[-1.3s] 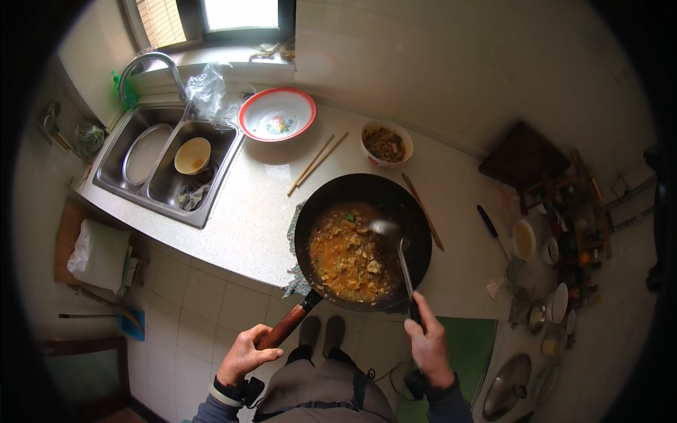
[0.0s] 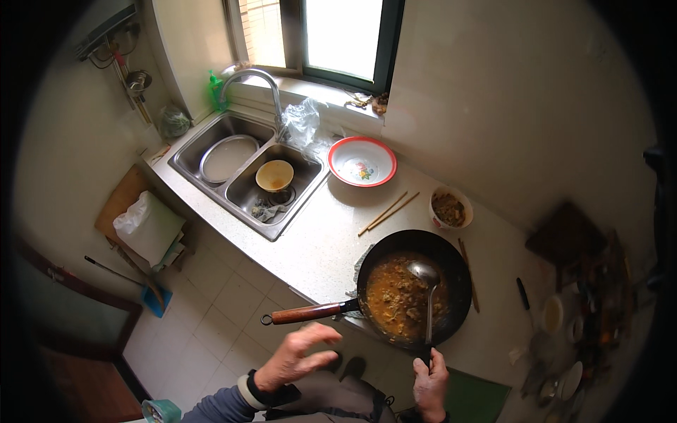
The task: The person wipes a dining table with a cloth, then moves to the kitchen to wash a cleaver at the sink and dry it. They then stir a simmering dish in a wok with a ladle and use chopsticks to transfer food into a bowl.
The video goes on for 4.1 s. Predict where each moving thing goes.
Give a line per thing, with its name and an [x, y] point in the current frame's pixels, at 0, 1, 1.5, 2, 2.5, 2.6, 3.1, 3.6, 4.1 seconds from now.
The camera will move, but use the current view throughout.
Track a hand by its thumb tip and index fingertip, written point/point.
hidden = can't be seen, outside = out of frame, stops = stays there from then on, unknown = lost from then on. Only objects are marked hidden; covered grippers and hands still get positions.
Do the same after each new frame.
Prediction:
metal ladle with black handle: [431, 304] [416, 293] [418, 322] [411, 316] [452, 288] [454, 287] [474, 279] [469, 286] [469, 286]
pale yellow bowl: [274, 176] [274, 176] [275, 184] [270, 182] [229, 197] [214, 210] [217, 319] [427, 372] [468, 368]
pair of brown wooden chopsticks: [470, 275] [470, 275] [470, 275] [470, 275] [470, 275] [470, 275] [470, 275] [463, 278] [509, 360]
left hand: [334, 358]/[338, 337] [248, 210]/[247, 204] [269, 198]/[270, 197] [254, 204]/[261, 203] [210, 215]/[212, 215] [194, 225]/[198, 224] [192, 392]/[179, 344] [357, 382]/[358, 354] [425, 381]/[425, 371]
right hand: [420, 359]/[427, 346] [425, 363]/[409, 364] [395, 399]/[387, 395] [384, 378]/[369, 372] [438, 333]/[439, 337] [442, 326]/[445, 329] [516, 293]/[495, 293] [471, 305]/[473, 305] [494, 395]/[495, 386]

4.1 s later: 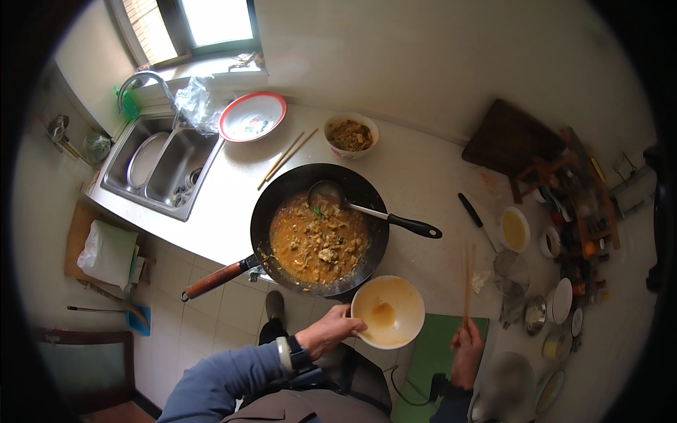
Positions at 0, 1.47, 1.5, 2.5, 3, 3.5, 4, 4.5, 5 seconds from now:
black wok with wooden handle: [318, 229] [321, 222] [322, 222] [334, 219] stops
pale yellow bowl: [387, 312] [380, 279] stops
pair of brown wooden chopsticks: [468, 288] [330, 261] [332, 261] [356, 273] [358, 262] [375, 262] [381, 271] [392, 265] [317, 258]
left hand: [366, 326]/[369, 314] [216, 249]/[221, 243] [217, 246]/[222, 240] [213, 265]/[221, 265] [215, 262]/[219, 272] [212, 263]/[219, 273] [212, 264]/[219, 275] [219, 268]/[220, 274] [196, 307]/[194, 302]
right hand: [464, 328]/[463, 317] [341, 274]/[345, 267] [337, 273]/[341, 266] [375, 275]/[370, 270] [376, 265]/[369, 261] [415, 265]/[406, 265] [416, 271]/[408, 271] [412, 272]/[409, 264] [409, 381]/[467, 264]

